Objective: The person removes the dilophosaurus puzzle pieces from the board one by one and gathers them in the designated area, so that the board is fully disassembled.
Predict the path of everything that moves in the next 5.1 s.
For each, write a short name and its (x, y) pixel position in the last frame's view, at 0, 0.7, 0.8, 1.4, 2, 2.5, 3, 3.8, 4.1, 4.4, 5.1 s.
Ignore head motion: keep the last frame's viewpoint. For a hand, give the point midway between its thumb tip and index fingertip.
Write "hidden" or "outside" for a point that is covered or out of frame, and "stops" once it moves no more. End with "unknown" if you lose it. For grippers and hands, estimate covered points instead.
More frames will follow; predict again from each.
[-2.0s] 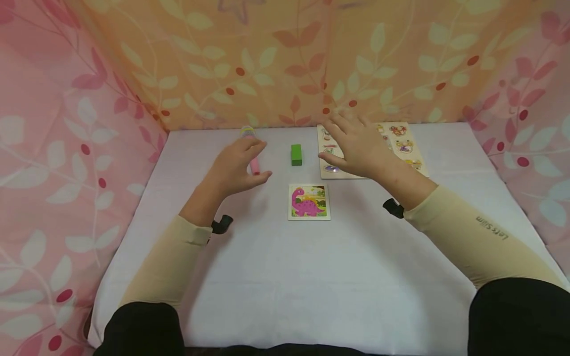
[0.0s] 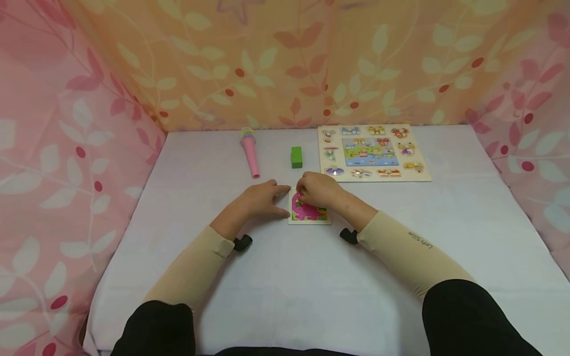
puzzle piece with pink dinosaur head: (298, 197) (298, 195) (298, 194) (299, 194) (305, 189) (321, 185) (336, 188) (337, 196) (337, 197) (337, 197) hidden
right hand: (297, 195) (297, 194) (297, 193) (297, 193) (307, 190) (323, 185) (340, 189) (340, 195) (339, 188) (328, 183) (309, 195)

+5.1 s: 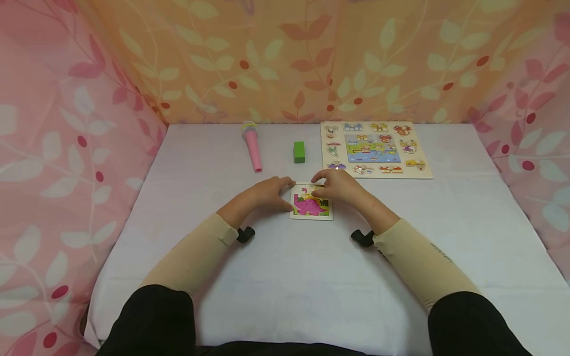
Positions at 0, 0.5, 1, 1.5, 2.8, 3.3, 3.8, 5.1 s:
pale puzzle piece with pink mark: (309, 190) (310, 191) (310, 190) (310, 190) (310, 189) (310, 188) (313, 183) (320, 185)
right hand: (311, 190) (314, 192) (313, 193) (312, 192) (312, 188) (314, 189) (318, 192) (327, 190)

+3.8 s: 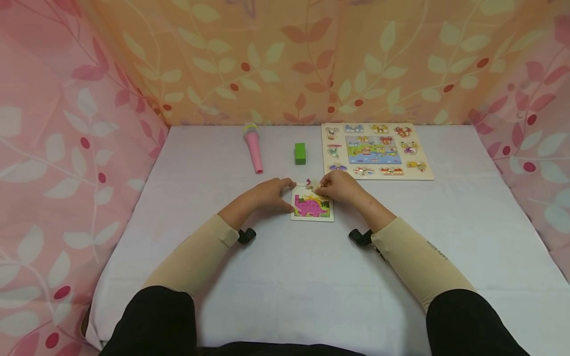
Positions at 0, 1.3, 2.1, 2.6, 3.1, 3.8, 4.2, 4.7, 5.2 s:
pale puzzle piece with pink mark: (313, 184) (320, 186) (318, 194) (322, 193) (337, 187) (355, 189) (358, 190) stops
right hand: (318, 193) (328, 191) (323, 199) (327, 194) (343, 189) (360, 191) (363, 192) (363, 193) (359, 183)

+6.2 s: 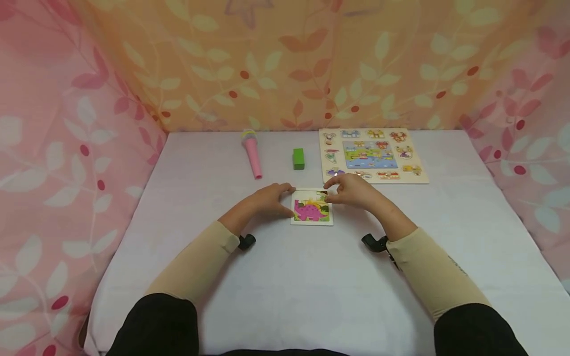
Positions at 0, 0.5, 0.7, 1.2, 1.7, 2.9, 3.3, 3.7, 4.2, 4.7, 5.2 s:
corner puzzle piece with green foliage: (322, 196) (322, 196) (322, 196) (321, 195) (320, 196) (342, 184) (358, 183) (371, 187) (378, 190) (378, 195) (378, 196)
right hand: (324, 195) (324, 199) (324, 199) (324, 198) (322, 197) (343, 185) (360, 185) (374, 188) (381, 189) stops

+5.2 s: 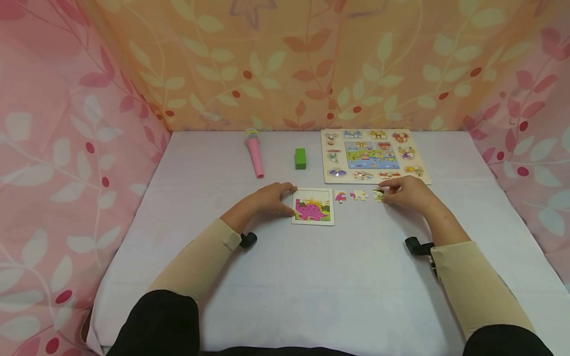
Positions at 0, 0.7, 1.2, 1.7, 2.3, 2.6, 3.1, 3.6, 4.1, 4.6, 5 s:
puzzle piece with pink dinosaur neck: (301, 207) (301, 207) (301, 207) (301, 207) (301, 207) (301, 205) (301, 204) (302, 204) (307, 199) (317, 187) (333, 184)
right hand: (382, 193) (372, 178) (355, 177) (320, 180) (300, 197) (301, 204) (301, 206) (303, 205) (307, 200) (318, 190) (334, 187)

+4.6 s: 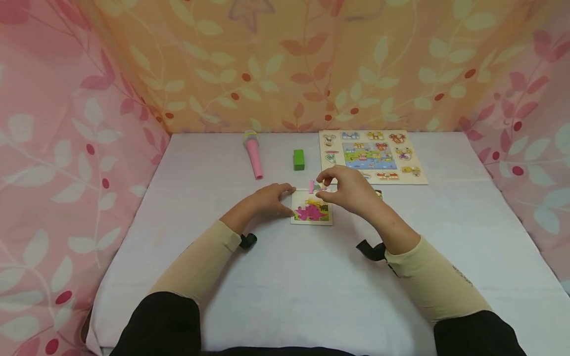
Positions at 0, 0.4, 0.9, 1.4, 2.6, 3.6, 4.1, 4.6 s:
puzzle piece with pink dinosaur neck: (315, 187) (331, 184) (347, 196) (342, 209) (340, 212) (340, 212) hidden hidden
right hand: (316, 190) (332, 187) (347, 199) (344, 212) (341, 202) (312, 199) (310, 206) (309, 205)

